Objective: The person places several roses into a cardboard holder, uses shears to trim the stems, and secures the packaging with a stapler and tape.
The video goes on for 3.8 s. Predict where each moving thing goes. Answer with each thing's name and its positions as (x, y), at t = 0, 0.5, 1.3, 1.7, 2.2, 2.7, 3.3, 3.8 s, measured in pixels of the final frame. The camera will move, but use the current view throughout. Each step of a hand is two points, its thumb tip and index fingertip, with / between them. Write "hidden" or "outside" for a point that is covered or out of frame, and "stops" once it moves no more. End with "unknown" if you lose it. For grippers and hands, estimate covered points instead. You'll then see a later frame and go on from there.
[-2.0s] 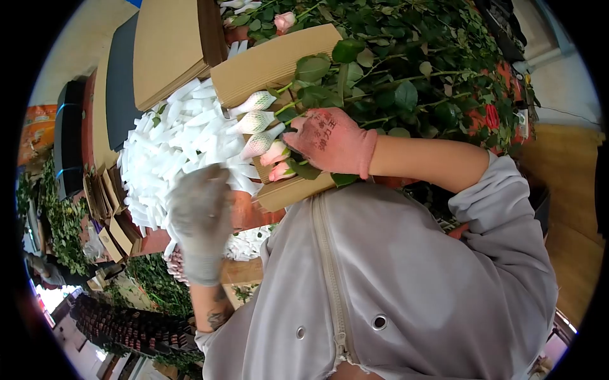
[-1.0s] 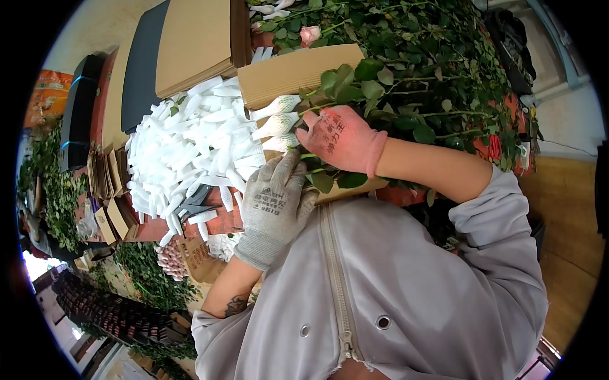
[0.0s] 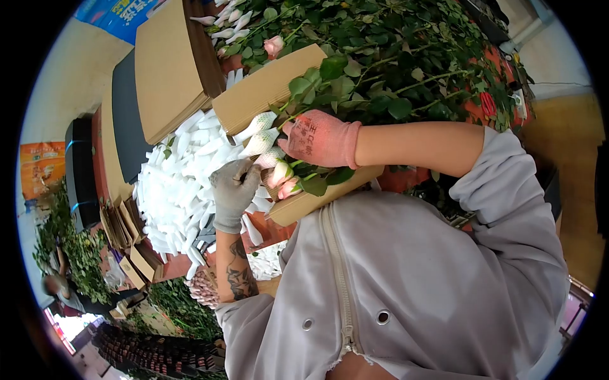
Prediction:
left hand: (256, 167)/(252, 172) (259, 169)/(254, 170) (303, 196)/(287, 172) (295, 187)/(278, 163) (297, 189)/(282, 162) (276, 178)/(266, 160) (249, 152)/(243, 157) (241, 158)/(237, 155)
right hand: (299, 149)/(291, 143) (300, 148)/(288, 139) (303, 145)/(285, 139) (304, 142)/(290, 137) (287, 143)/(266, 139) (293, 137)/(278, 133) (286, 136)/(268, 127) (287, 133)/(270, 125)

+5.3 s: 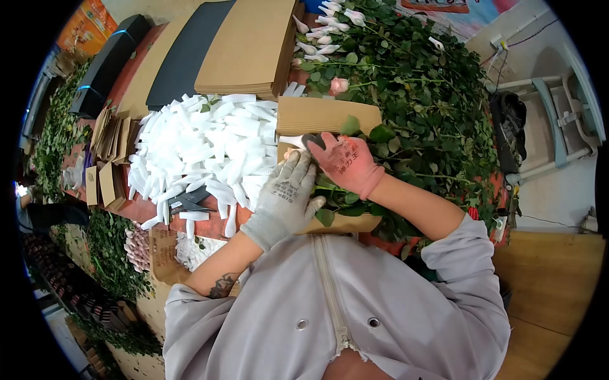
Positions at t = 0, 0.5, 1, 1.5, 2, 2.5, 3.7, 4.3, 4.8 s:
left hand: (319, 199)/(308, 165) (309, 184)/(309, 164) (306, 189)/(310, 170) (304, 188)/(311, 172) (275, 144)/(277, 140) (269, 154)/(267, 155) (298, 174)/(303, 153) (298, 176)/(308, 159) (297, 179)/(302, 168)
right hand: (329, 158)/(315, 143) (320, 151)/(310, 141) (321, 153)/(312, 141) (319, 156)/(312, 144) (319, 153)/(311, 142) (320, 156)/(312, 143) (320, 151)/(314, 139) (333, 149)/(322, 140) (328, 195)/(332, 184)

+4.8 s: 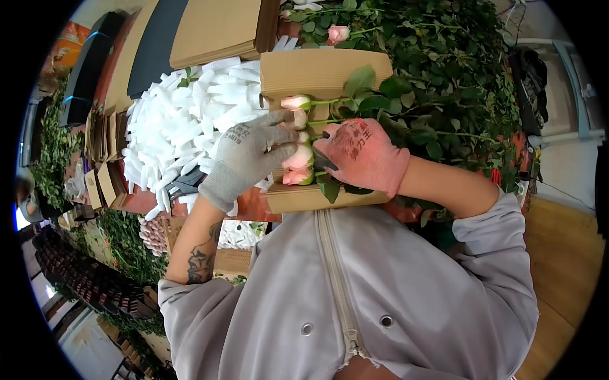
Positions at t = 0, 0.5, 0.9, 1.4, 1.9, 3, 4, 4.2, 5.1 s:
bunch of pink roses: (301, 139) (289, 138) (289, 139) (289, 141) (281, 139) (287, 139) (285, 131) (285, 130) (295, 122)
left hand: (291, 151)/(296, 136) (284, 169)/(299, 159) (278, 163)/(295, 156) (304, 197)/(304, 170) (312, 205)/(307, 179) (332, 198)/(310, 167) (335, 183)/(308, 148) (332, 182)/(306, 147) (320, 161)/(297, 118)
right hand: (331, 165)/(335, 152) (329, 164)/(324, 153) (322, 180)/(326, 163) (328, 174)/(327, 167) (325, 166)/(320, 147) (333, 156)/(318, 130) (325, 123)/(314, 112) (327, 125)/(321, 114) (323, 111)/(317, 102)

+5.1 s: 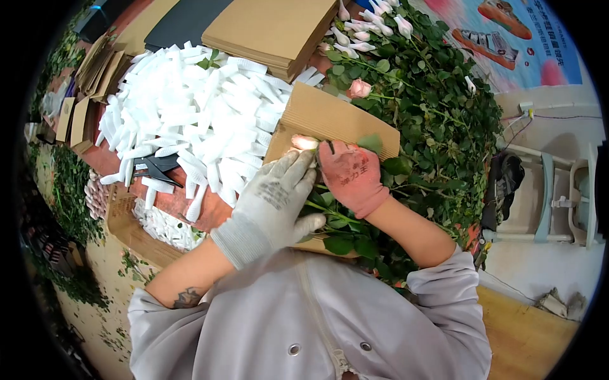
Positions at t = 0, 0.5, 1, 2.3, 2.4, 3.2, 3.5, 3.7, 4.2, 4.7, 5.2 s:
bunch of pink roses: (306, 165) (292, 179) (293, 178) (312, 186) (300, 182) (295, 179) (295, 179) (302, 180) (304, 180) (303, 182) (292, 181)
corrugated cardboard wrapper: (328, 169) (323, 171) (323, 171) (338, 191) (328, 189) (320, 186) (319, 186) (320, 175) stops
left hand: (313, 210)/(307, 161) (264, 198)/(275, 152) (267, 206)/(281, 147) (185, 190)/(170, 173) (184, 189)/(168, 172) (269, 205)/(288, 153) (273, 243)/(281, 228) (268, 230)/(276, 224) (293, 204)/(297, 196) (285, 206)/(294, 196) (312, 246)/(310, 209)
right hand: (329, 163)/(328, 152) (327, 170)/(330, 148) (326, 169)/(331, 149) (344, 170)/(344, 150) (333, 168)/(331, 148) (332, 169)/(332, 147) (331, 166)/(337, 153) (332, 199)/(336, 179) (311, 219)/(314, 215) (318, 234)/(324, 220) (328, 185)/(334, 173)

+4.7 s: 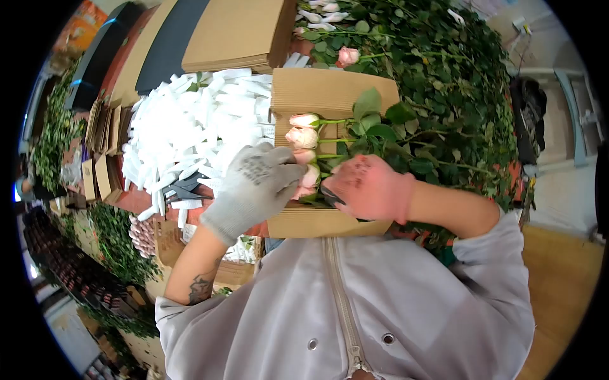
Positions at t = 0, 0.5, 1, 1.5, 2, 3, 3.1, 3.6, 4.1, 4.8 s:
bunch of pink roses: (304, 157) (296, 159) (296, 159) (303, 157) (299, 146) (299, 155) (299, 155) (299, 155) (299, 155) hidden
small cardboard divider: (106, 178) (106, 178) (106, 178) (106, 178) (106, 178) (106, 178) (106, 178) (103, 172) (94, 170) (315, 160)
left hand: (293, 183)/(299, 172) (332, 216)/(319, 180) (332, 219)/(318, 187) (333, 220)/(316, 190) (339, 205)/(314, 161) (323, 192)/(297, 138) (282, 198)/(284, 145) (111, 181)/(94, 187) (91, 208)/(100, 177) (309, 187)/(321, 154)
right hand: (339, 205)/(342, 189) (335, 153)/(336, 140) (335, 171)/(325, 148) (337, 174)/(328, 150) (327, 156)/(322, 134) (359, 204)/(343, 171) (364, 215)/(351, 185) (371, 222)/(368, 195) (346, 216)/(352, 172) (336, 156)/(356, 144)

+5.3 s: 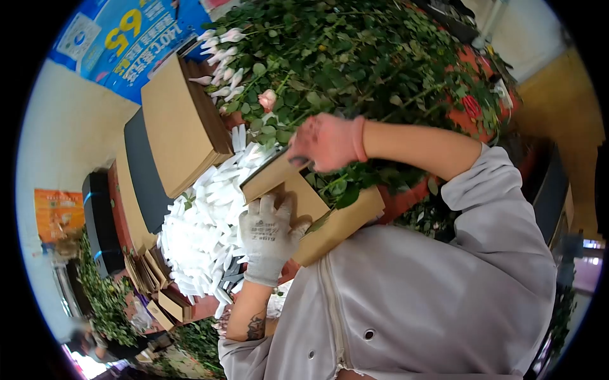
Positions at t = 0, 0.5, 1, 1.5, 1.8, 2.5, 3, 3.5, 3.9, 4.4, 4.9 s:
corrugated cardboard wrapper: (309, 201) (316, 196) (314, 187) (300, 185) stops
black stapler: (231, 276) (231, 276) (231, 276) (230, 276) (229, 275) (227, 275) (253, 265) (256, 268) (267, 251) (252, 239) (255, 244)
left hand: (307, 225)/(289, 196) (309, 217)/(300, 175) (292, 204)/(285, 190) (286, 203)/(279, 197) (282, 206)/(272, 200) (242, 278)/(229, 263) (276, 279)/(279, 273) (275, 275)/(240, 275) (281, 271)/(246, 254) (253, 270)/(252, 237) (262, 272)/(250, 244)
right hand: (312, 162)/(298, 156) (374, 225)/(359, 230) (353, 174)/(330, 175) (313, 192)/(297, 171) (310, 185)/(302, 170) (295, 202)/(293, 190) (291, 205)/(293, 191) (290, 207)/(294, 194) (286, 207)/(291, 193) stops

